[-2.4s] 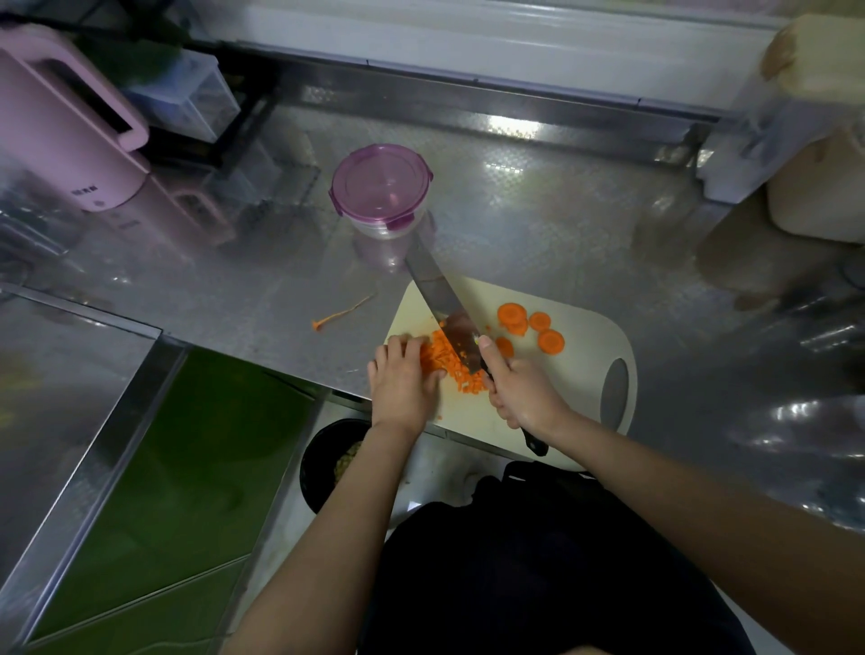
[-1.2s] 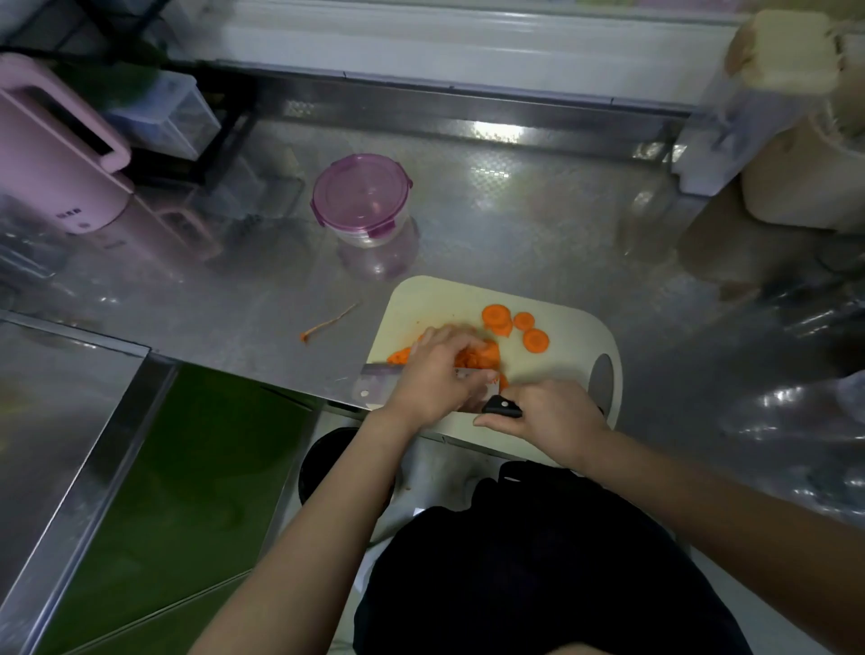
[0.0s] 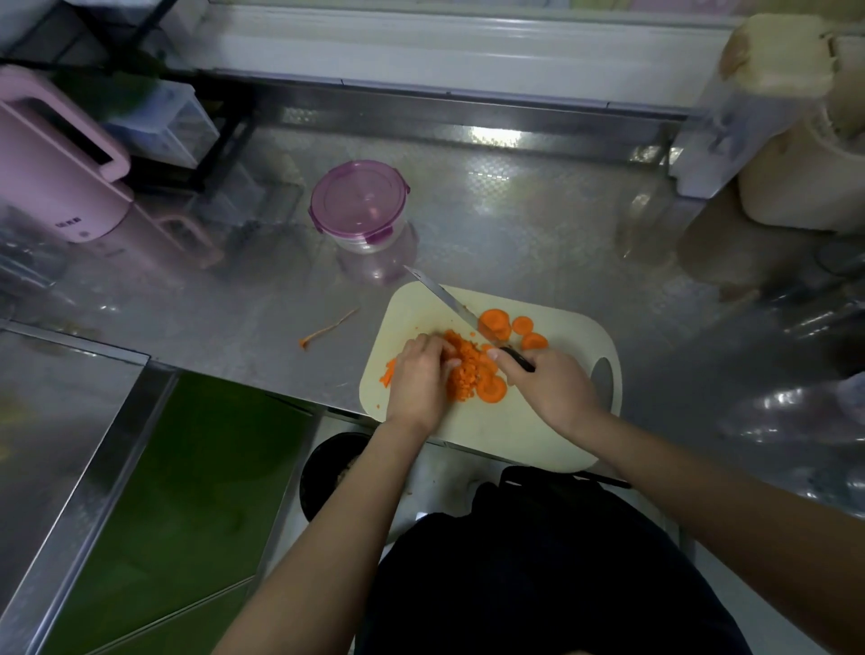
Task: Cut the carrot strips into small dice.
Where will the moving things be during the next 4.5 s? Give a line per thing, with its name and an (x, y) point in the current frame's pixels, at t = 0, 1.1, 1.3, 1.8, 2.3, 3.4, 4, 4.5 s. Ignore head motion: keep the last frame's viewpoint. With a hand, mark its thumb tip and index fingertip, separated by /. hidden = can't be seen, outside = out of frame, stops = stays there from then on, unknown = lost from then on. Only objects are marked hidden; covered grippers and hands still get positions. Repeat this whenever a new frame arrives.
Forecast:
kitchen knife with black handle: (462, 312) (447, 333) (435, 321) (407, 323) (409, 338) (406, 343) (409, 337) (405, 345)
bunch of carrot strips: (391, 371) (413, 366) (415, 365) (410, 362) (399, 369) (405, 370) (391, 375) (397, 375)
pile of diced carrot: (466, 367) (444, 359) stops
left hand: (456, 356)/(451, 353) (429, 380)/(411, 343) (429, 375)/(416, 347) (429, 364)/(419, 344) (416, 375)/(407, 345) (408, 378)/(409, 361) (413, 385)/(403, 353) (397, 378)/(400, 364)
right hand: (491, 348)/(520, 389) (463, 350)/(485, 392) (461, 342)/(475, 390) (436, 351)/(455, 400) (431, 367)/(447, 414) (417, 372)/(430, 411) (438, 361)/(451, 415) (433, 368)/(448, 420)

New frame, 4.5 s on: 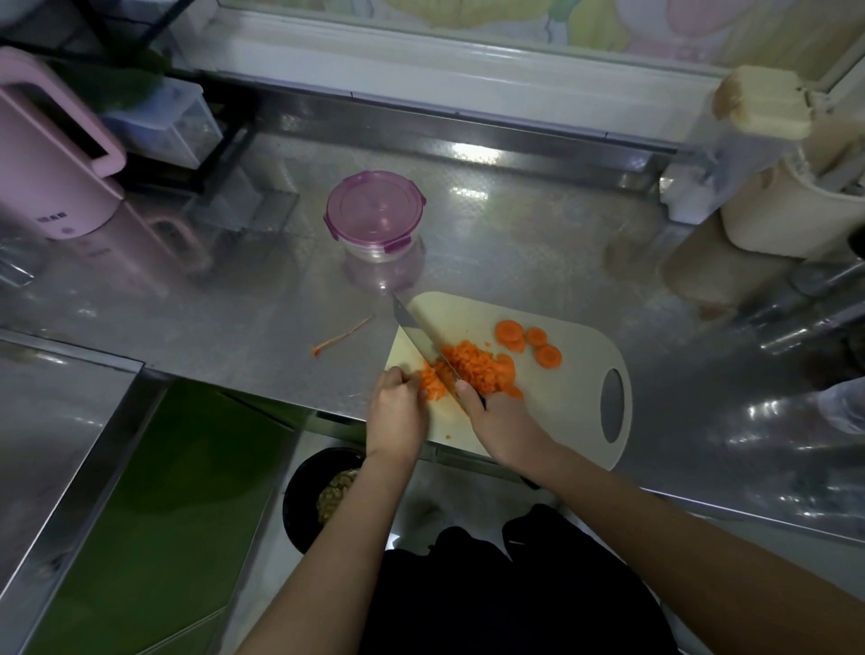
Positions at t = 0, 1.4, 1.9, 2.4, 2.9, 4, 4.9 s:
kitchen knife with black handle: (431, 352) (420, 355) (413, 354) (417, 352) (421, 358) (423, 360) (409, 362)
right hand: (459, 376)/(475, 428) (450, 377)/(462, 423) (440, 384)/(462, 432) (447, 374)/(466, 422) (458, 381)/(470, 435) (448, 375)/(466, 426) (442, 380)/(465, 431)

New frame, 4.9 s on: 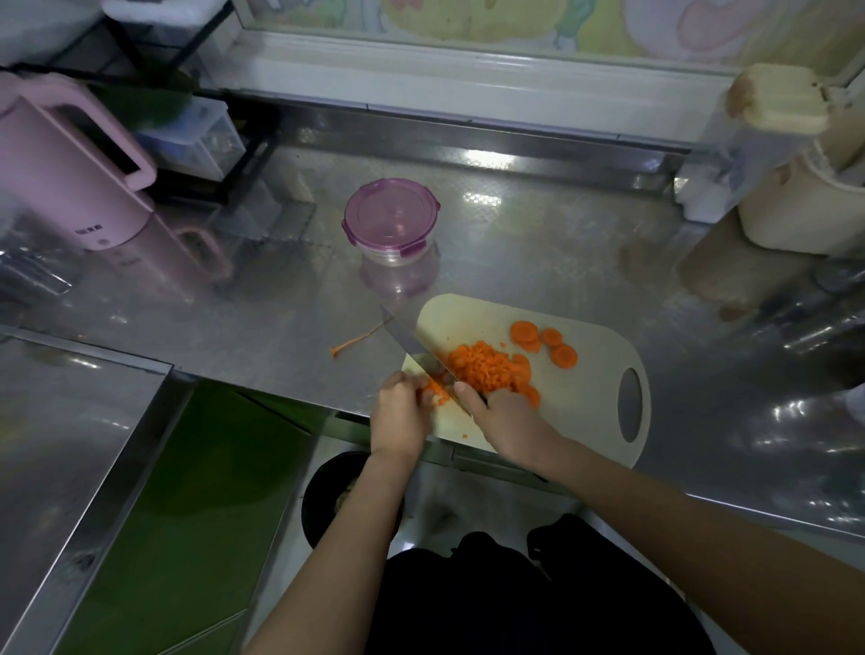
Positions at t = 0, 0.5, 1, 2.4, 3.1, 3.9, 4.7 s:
right hand: (458, 379)/(482, 429) (450, 393)/(464, 420) (458, 380)/(473, 419) (468, 372)/(493, 425) (454, 379)/(467, 416) (462, 372)/(487, 422) (449, 387)/(469, 424)

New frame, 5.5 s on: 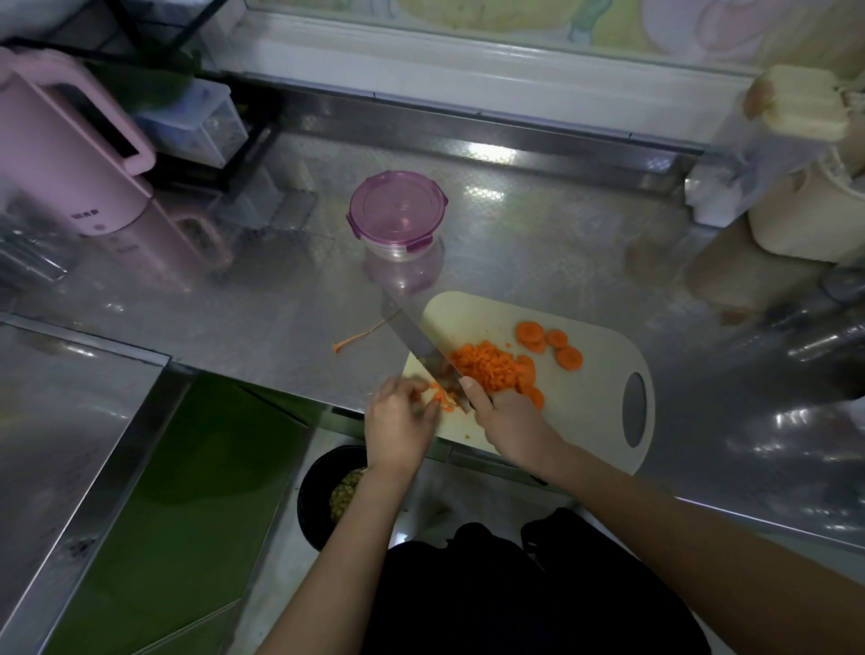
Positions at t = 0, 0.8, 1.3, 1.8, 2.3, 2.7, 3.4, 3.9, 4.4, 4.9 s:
left hand: (437, 400)/(427, 388) (430, 404)/(429, 404) (440, 397)/(437, 404) (436, 399)/(436, 402) (433, 399)/(437, 393) (445, 414)/(421, 386) (427, 406)/(429, 406) (429, 405)/(429, 405) (433, 404)/(431, 407) (434, 402)/(433, 400)
right hand: (462, 377)/(487, 429) (443, 390)/(461, 433) (464, 372)/(484, 425) (455, 380)/(473, 429) (455, 365)/(475, 418) (463, 369)/(489, 422) (454, 385)/(474, 438) (449, 375)/(469, 427) (462, 373)/(484, 427) (450, 375)/(473, 427)

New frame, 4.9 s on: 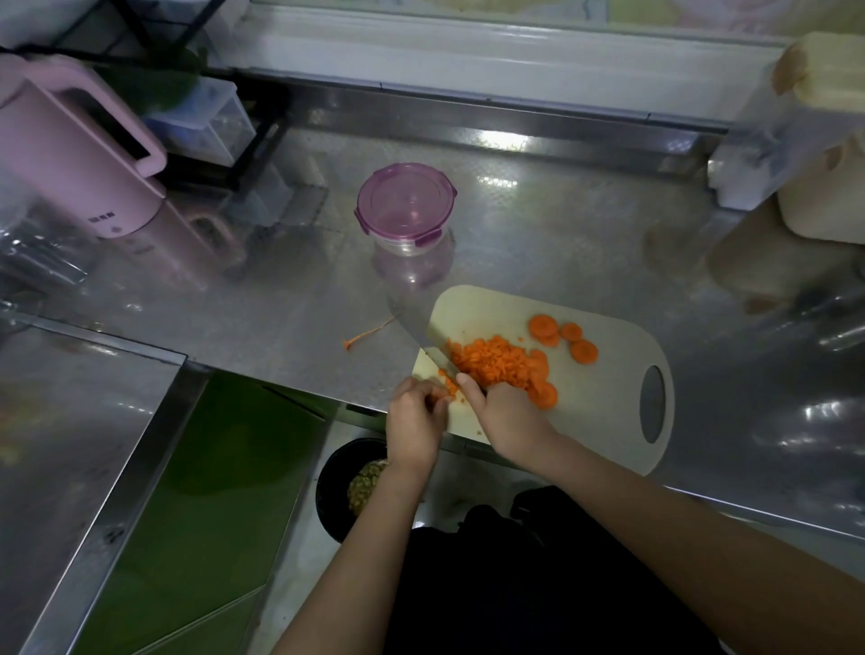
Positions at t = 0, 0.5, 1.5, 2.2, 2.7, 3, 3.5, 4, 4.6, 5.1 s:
kitchen knife with black handle: (432, 350) (451, 337) (587, 283) (594, 284) (605, 275) (610, 270) (604, 277) (603, 280) stops
pile of diced carrot: (493, 363) (519, 351) (495, 358) (516, 353) stops
round carrot slice: (543, 394) (548, 388) (556, 377) (559, 375) (577, 329) (561, 347) (560, 365) (564, 380) (563, 378) (566, 368)
left hand: (444, 398)/(444, 396) (446, 402)/(453, 391) (559, 402)/(552, 342) (558, 387)/(550, 368) (575, 339)/(563, 329) (556, 356)/(542, 336) (539, 357)/(537, 332) (537, 358)/(533, 336) (553, 398)/(550, 367) (559, 377)/(539, 360)
right hand: (460, 371)/(483, 424) (484, 349)/(511, 403) (618, 321)/(644, 374) (626, 321)/(652, 371) (635, 318)/(656, 365) (638, 317)/(654, 365) (632, 319)/(652, 369) stops

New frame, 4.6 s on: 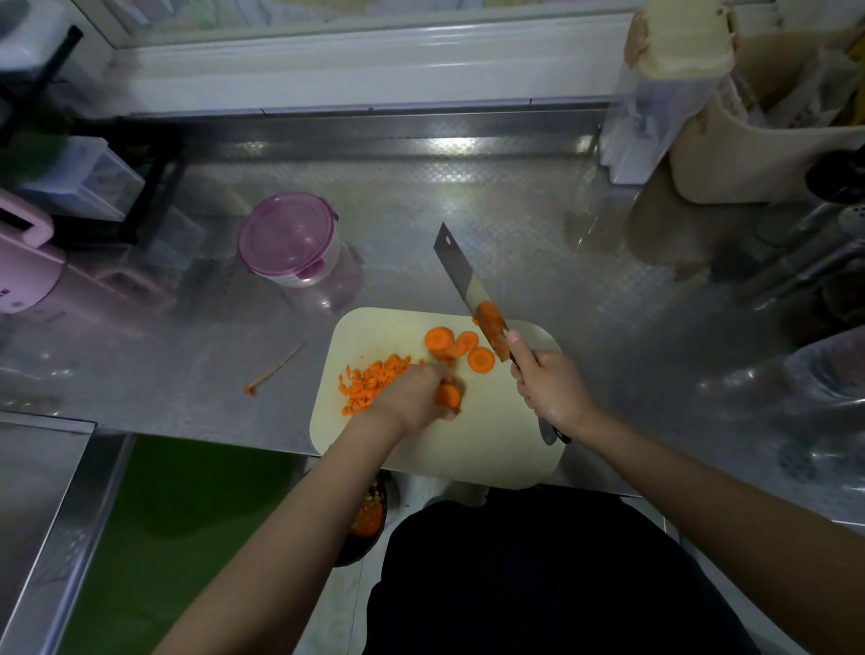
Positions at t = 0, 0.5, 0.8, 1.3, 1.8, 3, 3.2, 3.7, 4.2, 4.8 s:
kitchen knife with black handle: (474, 293) (471, 297) (475, 297) (489, 285) (486, 293) (464, 307) (450, 317) (433, 310) (377, 317) (388, 319)
round carrot slice: (449, 396) (452, 384) (465, 394) (472, 383) (479, 372) (376, 396) (375, 395) (374, 397) (380, 414) (355, 414)
round carrot slice: (481, 359) (481, 359) (481, 359) (486, 361) (518, 396) (486, 375) (485, 375) (442, 382) (385, 414) (354, 415)
left hand: (451, 414)/(450, 381) (457, 391)/(440, 374) (463, 395)/(451, 366) (483, 363)/(484, 334) (475, 375)/(476, 363) (391, 397)/(387, 390) (388, 399)/(385, 388) (384, 399)/(381, 394) (385, 398)/(385, 400) (354, 408)/(348, 403)
right hand: (508, 330)/(528, 380) (506, 333)/(529, 382) (509, 333)/(532, 382) (520, 327)/(540, 373) (518, 332)/(535, 381) (479, 378)/(487, 363) (487, 374)/(490, 349) (434, 395)/(440, 381) (387, 399)/(385, 389) (400, 399)/(405, 394)

